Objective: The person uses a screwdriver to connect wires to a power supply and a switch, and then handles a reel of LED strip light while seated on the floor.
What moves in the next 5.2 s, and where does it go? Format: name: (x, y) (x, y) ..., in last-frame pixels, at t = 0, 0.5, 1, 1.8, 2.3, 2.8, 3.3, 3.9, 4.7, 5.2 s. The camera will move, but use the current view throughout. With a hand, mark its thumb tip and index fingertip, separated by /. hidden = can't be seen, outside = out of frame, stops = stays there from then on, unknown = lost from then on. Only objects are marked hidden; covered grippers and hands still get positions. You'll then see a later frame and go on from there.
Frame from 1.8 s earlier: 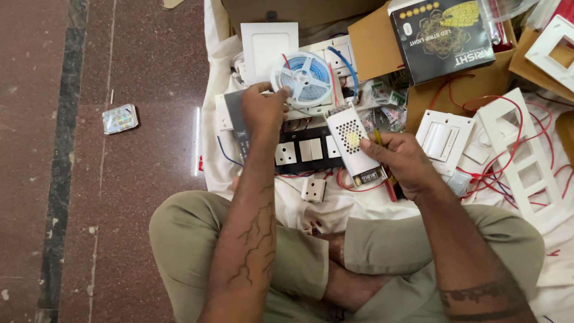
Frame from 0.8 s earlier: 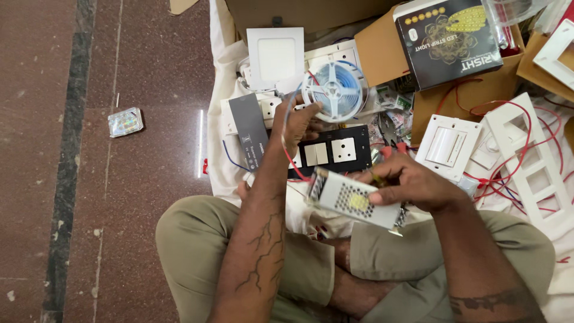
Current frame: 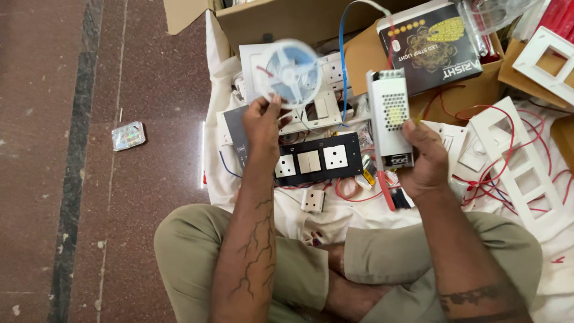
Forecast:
white reel of blue LED strip: (289, 74) (305, 94) (293, 91) (246, 51) (175, 30) (221, 41) (132, 38) (272, 64) (341, 151) (351, 137)
perforated silver power supply: (390, 118) (365, 133) (362, 147) (340, 162) (333, 163) (509, 119) (511, 215) (343, 157) stops
yellow-handled screwdriver: (416, 124) (390, 129) (379, 141) (359, 157) (350, 158) (439, 160) (441, 186) (370, 151) (386, 145) hidden
left hand: (278, 96)/(280, 99) (296, 109)/(292, 107) (256, 95)/(265, 93) (221, 78)/(246, 79) (180, 75)/(211, 67) (215, 79)/(236, 75) (163, 81)/(184, 69) (251, 86)/(257, 89) (318, 132)/(318, 129) (320, 128)/(320, 131)
right hand: (411, 126)/(395, 125) (381, 130)/(375, 135) (368, 147)/(362, 151) (343, 173)/(353, 173) (334, 171)/(343, 173) (521, 136)/(482, 126) (523, 184)/(498, 190) (353, 160)/(349, 158) (367, 153)/(365, 153) (358, 160)/(358, 149)

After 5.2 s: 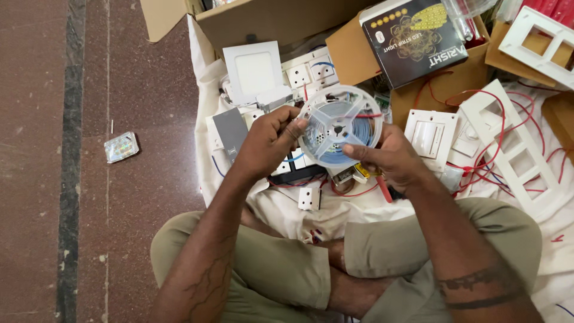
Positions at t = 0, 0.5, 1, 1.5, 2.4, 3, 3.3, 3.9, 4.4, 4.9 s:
white reel of blue LED strip: (340, 127) (355, 121) (370, 115) (403, 102) (343, 140) (336, 167) (343, 150) (355, 134) (381, 108) (365, 115)
yellow-handled screwdriver: hidden hidden hidden hidden hidden hidden hidden hidden (367, 162) (356, 168)
left hand: (306, 121)/(308, 123) (309, 127)/(307, 137) (315, 139)/(309, 146) (336, 194)/(335, 193) (314, 129)/(321, 136) (317, 124)/(327, 144) (305, 112)/(305, 135) (302, 110)/(305, 131) (327, 139)/(322, 141) (334, 144)/(330, 136)
right hand: (349, 150)/(349, 139) (373, 118)/(365, 115) (372, 121)/(371, 107) (407, 105)/(406, 101) (356, 138)/(351, 141) (345, 159)/(337, 149) (354, 145)/(346, 126) (358, 139)/(357, 115) (386, 110)/(385, 96) (370, 115)/(366, 104)

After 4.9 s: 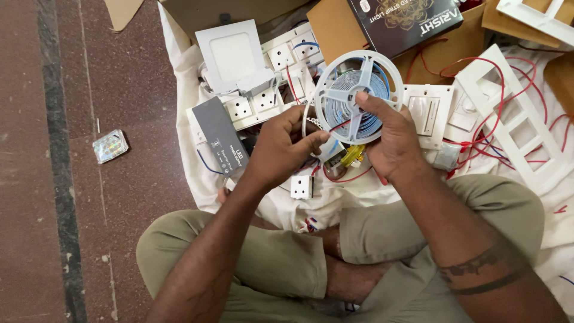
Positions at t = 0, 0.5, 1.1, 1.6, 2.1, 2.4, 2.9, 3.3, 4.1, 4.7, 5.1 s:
white reel of blue LED strip: (359, 97) (346, 88) (333, 94) (351, 74) (342, 79) (337, 79) (316, 83) (290, 81) (303, 107) (290, 131) (291, 134)
yellow-handled screwdriver: (352, 155) (352, 160) (356, 167) (356, 160) (347, 165) (348, 164) hidden hidden hidden hidden hidden
left hand: (327, 133)/(323, 124) (294, 115)/(301, 106) (296, 109)/(294, 113) (308, 127)/(312, 125) (334, 137)/(327, 142) (314, 126)/(308, 112) (295, 104)/(299, 107) (277, 95)/(277, 105) (266, 99)/(277, 102) (289, 129)/(283, 123) (288, 138)/(286, 131)
right hand: (363, 97)/(359, 85) (343, 109)/(343, 102) (335, 125)/(334, 116) (351, 101)/(352, 103) (338, 108)/(338, 115) (335, 111)/(336, 115) (312, 160)/(314, 134) (339, 125)/(342, 118) (371, 92)/(378, 83) (428, 65)/(434, 65) (471, 60)/(476, 54)

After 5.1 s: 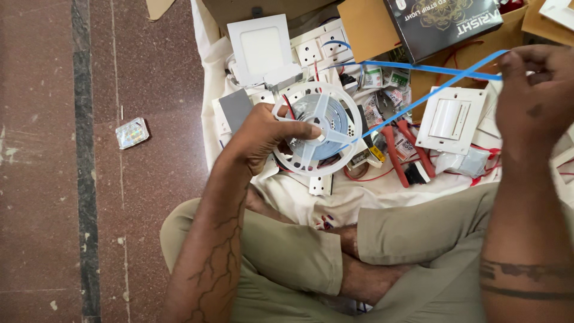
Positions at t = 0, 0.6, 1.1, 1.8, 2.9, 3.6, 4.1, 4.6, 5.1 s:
white reel of blue LED strip: (316, 129) (305, 124) (299, 116) (302, 107) (315, 128) (303, 121) (305, 98) (316, 128) (331, 172)
left hand: (313, 133)/(310, 126) (301, 129)/(295, 124) (298, 119)/(296, 108) (303, 110)/(302, 104) (310, 132)/(311, 120) (304, 124)/(301, 117) (304, 105)/(292, 86) (301, 128)/(304, 116) (326, 164)/(339, 146)
right hand: (504, 66)/(509, 60) (535, 68)/(542, 60) (456, 100)/(464, 63) (365, 125)/(357, 120) (535, 49)/(521, 57) (364, 159)/(351, 129) (328, 166)/(331, 148) (365, 116)/(370, 109) (375, 125)/(374, 116)

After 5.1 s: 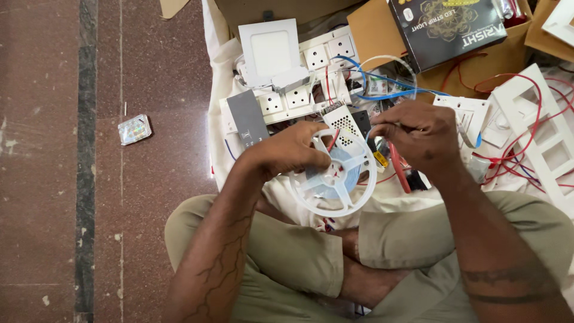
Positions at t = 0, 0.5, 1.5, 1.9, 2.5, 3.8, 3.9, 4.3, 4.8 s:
white reel of blue LED strip: (333, 172) (349, 173) (342, 97) (353, 140) (335, 125) (348, 105) (350, 112) (341, 92) (345, 103)
yellow-handled screwdriver: hidden hidden (361, 169) (378, 159) (366, 165) (376, 158) (381, 154) (372, 156) (379, 149)
left hand: (328, 164)/(341, 147) (341, 175)/(344, 160) (324, 103)/(326, 107) (344, 132)/(344, 121) (332, 103)/(305, 90) (333, 105)/(331, 97) (333, 110)/(336, 98) (312, 90)/(314, 75) (343, 129)/(341, 113)
right hand: (377, 128)/(377, 119) (362, 130)/(404, 88) (394, 111)/(377, 114) (403, 95)/(397, 99) (380, 110)/(372, 110) (407, 97)/(395, 103) (410, 92)/(398, 99) (389, 107)/(385, 112) (404, 100)/(399, 100)

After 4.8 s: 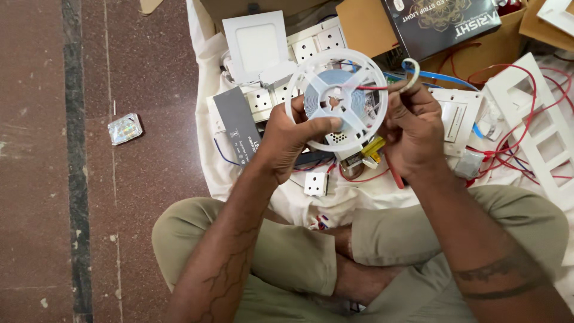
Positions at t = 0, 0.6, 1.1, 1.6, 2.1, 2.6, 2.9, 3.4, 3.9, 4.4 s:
white reel of blue LED strip: (336, 100) (334, 89) (338, 130) (325, 141) (328, 93) (337, 96) (327, 94) (331, 128) (328, 97) (334, 128)
yellow-handled screwdriver: (373, 146) (368, 156) (383, 153) (373, 163) (379, 147) (376, 148) (387, 142) (377, 157) (379, 148) (382, 156)
left hand: (335, 127)/(333, 111) (296, 89)/(292, 85) (325, 126)/(326, 99) (320, 137)/(320, 94) (309, 90)/(309, 77) (320, 100)/(314, 98) (319, 98)/(314, 87) (309, 99)/(301, 79) (319, 104)/(306, 79) (322, 121)/(317, 91)
right hand: (398, 94)/(393, 95) (378, 110)/(375, 105) (396, 97)/(386, 96) (375, 136)/(373, 132) (377, 106)/(379, 100) (388, 101)/(385, 97) (383, 99)/(384, 94) (380, 112)/(377, 114) (379, 112)/(377, 107) (383, 114)/(373, 113)

